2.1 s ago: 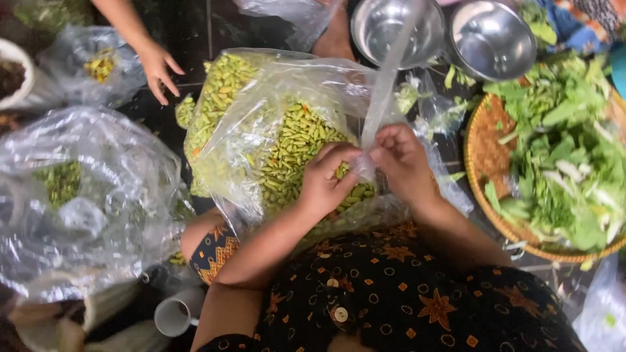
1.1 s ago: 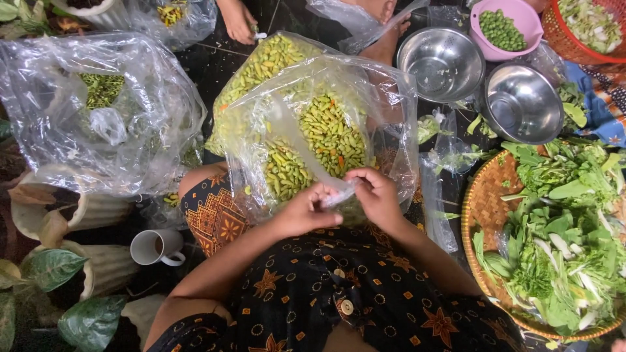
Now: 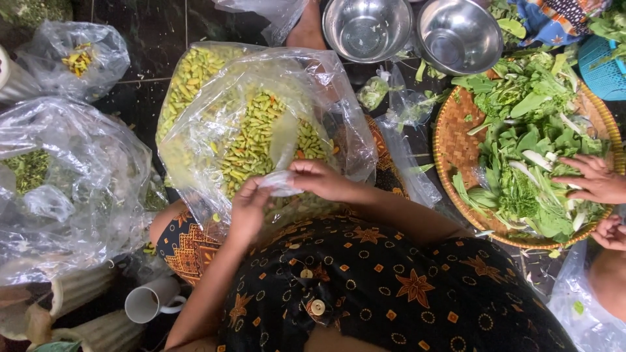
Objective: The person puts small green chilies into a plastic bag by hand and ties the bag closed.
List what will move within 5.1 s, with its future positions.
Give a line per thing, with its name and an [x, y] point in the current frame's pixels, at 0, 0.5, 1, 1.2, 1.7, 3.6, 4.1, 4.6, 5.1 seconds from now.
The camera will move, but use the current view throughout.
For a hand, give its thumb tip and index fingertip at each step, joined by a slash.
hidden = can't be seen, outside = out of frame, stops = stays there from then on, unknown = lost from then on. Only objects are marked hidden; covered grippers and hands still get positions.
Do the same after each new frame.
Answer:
small clear plastic bag: [281, 171] [267, 169] [272, 183] [253, 172] [223, 183] [226, 187] [227, 186] [234, 177] [251, 164]
left hand: [269, 185]/[270, 184] [264, 178]/[259, 175] [287, 199]/[262, 155] [262, 172]/[247, 155] [242, 184]/[223, 165] [244, 191]/[229, 175] [249, 192]/[232, 178] [255, 182]/[231, 162] [275, 174]/[258, 151]
right hand: [286, 179]/[290, 185] [279, 186]/[271, 181] [279, 191]/[276, 181] [268, 151]/[262, 156] [309, 211]/[309, 207] unknown

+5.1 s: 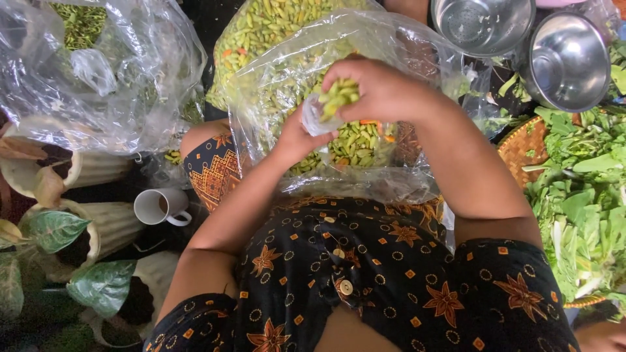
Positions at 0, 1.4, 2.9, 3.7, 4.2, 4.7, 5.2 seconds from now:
small clear plastic bag: [319, 114] [322, 116] [312, 113] [316, 117] [328, 113] [327, 118] [324, 133]
left hand: [338, 135]/[332, 104] [331, 134]/[323, 100] [334, 137]/[322, 99] [335, 131]/[330, 106] [327, 132]/[316, 99] [315, 125]/[313, 113] [323, 148]/[295, 97]
right hand: [345, 117]/[328, 95] [361, 159]/[332, 150] [341, 174]/[327, 135] [330, 111]/[317, 102] [334, 109]/[336, 95] [346, 117]/[343, 97] [334, 134]/[324, 126]

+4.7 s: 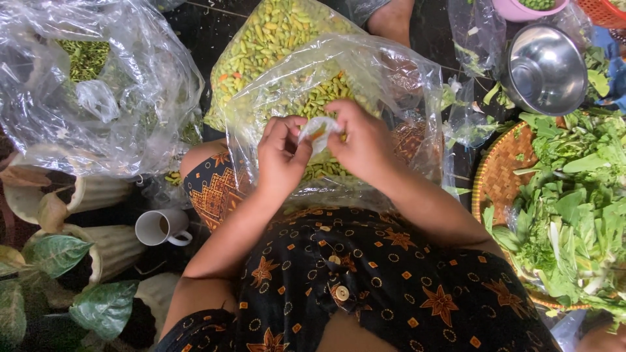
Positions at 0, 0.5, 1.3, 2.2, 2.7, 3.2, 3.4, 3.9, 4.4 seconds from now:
small clear plastic bag: [319, 132] [316, 146] [331, 151] [337, 149] [321, 137] [322, 145] [321, 148] [321, 143] [330, 161]
left hand: [308, 140]/[305, 128] [316, 160]/[287, 114] [334, 163]/[336, 154] [331, 139]/[331, 128] [314, 137]/[318, 130] [327, 150]/[327, 150] [323, 153]/[322, 153] [319, 147]/[323, 145] [332, 157]/[339, 159]
right hand: [336, 130]/[332, 111] [326, 146]/[316, 140] [347, 151]/[331, 136] [340, 132]/[335, 132] [318, 149]/[320, 141] [327, 145]/[325, 141] [325, 143]/[322, 142] [325, 149]/[321, 148] [335, 149]/[338, 152]

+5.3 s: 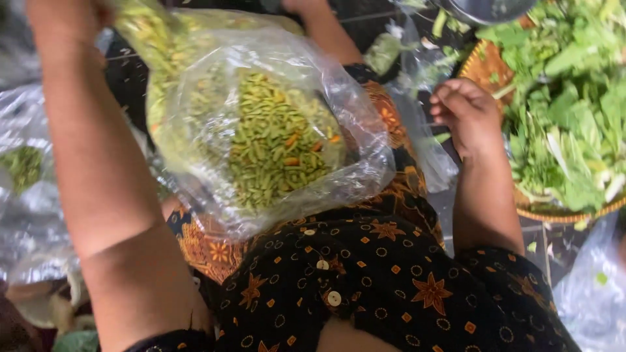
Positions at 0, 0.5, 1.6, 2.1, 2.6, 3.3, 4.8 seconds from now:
small clear plastic bag: [137, 22] outside hidden hidden hidden hidden hidden
bunch of empty clear plastic bags: outside outside outside outside outside [422, 16] [425, 60]
left hand: outside outside [157, 13]/[162, 9] [160, 8]/[165, 7] [161, 8]/[168, 10] outside [308, 150]/[309, 133]
right hand: [440, 91]/[437, 91] [412, 90]/[414, 86] outside outside outside [408, 65]/[434, 59] outside

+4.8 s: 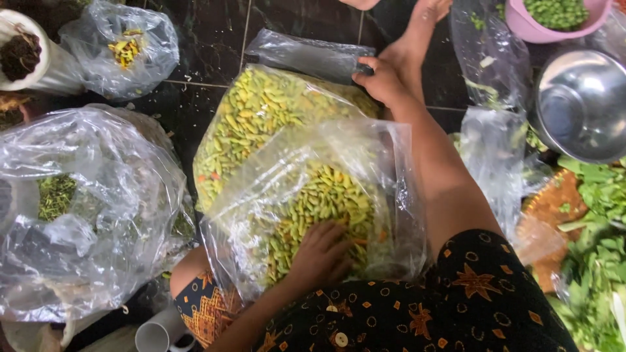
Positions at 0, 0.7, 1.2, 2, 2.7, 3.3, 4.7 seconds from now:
small clear plastic bag: [311, 56] [380, 57] [487, 217] [404, 268] [400, 233] [380, 223] [326, 268]
left hand: [352, 260]/[357, 240] [347, 259]/[352, 241] [359, 273]/[362, 254] [337, 295]/[339, 286] [343, 290]/[328, 249] [347, 285]/[334, 253] [312, 278]/[320, 280]
right hand: [354, 75]/[359, 60] [427, 76]/[427, 70] [528, 239]/[528, 222] [358, 317]/[358, 307] [359, 268]/[357, 252] [346, 256]/[345, 252] [340, 287]/[336, 287]

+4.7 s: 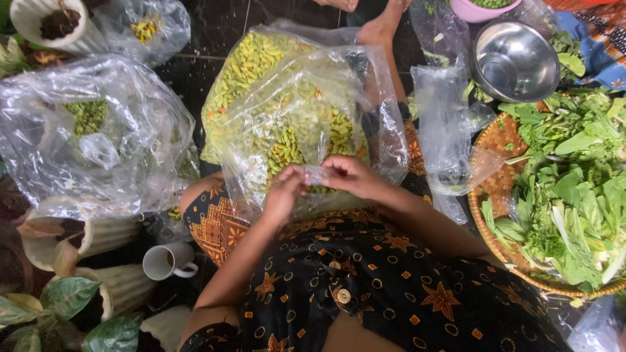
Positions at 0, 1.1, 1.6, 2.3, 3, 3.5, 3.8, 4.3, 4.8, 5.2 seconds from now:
small clear plastic bag: [315, 161] [303, 159] [293, 163] [271, 160] [294, 155] [299, 165] [296, 160] [287, 152] [278, 149] [275, 152]
handful of green and orange chilies: hidden hidden hidden hidden [294, 140] [296, 162] [297, 157] hidden hidden hidden
left hand: [304, 173]/[310, 175] [293, 158]/[301, 160] [307, 166]/[285, 130] [293, 172]/[263, 133] [318, 169]/[294, 127] [319, 171]/[279, 119] [313, 167]/[269, 121] [302, 166]/[268, 123] [292, 162]/[254, 122] [292, 167]/[254, 125]
right hand: [326, 173]/[324, 175] [312, 162]/[304, 156] [302, 173]/[291, 167] [325, 189]/[305, 174] [299, 155]/[285, 144] [303, 153]/[295, 158] [306, 144]/[304, 136] [311, 150]/[303, 137] [315, 210]/[304, 178] [326, 170]/[312, 155]

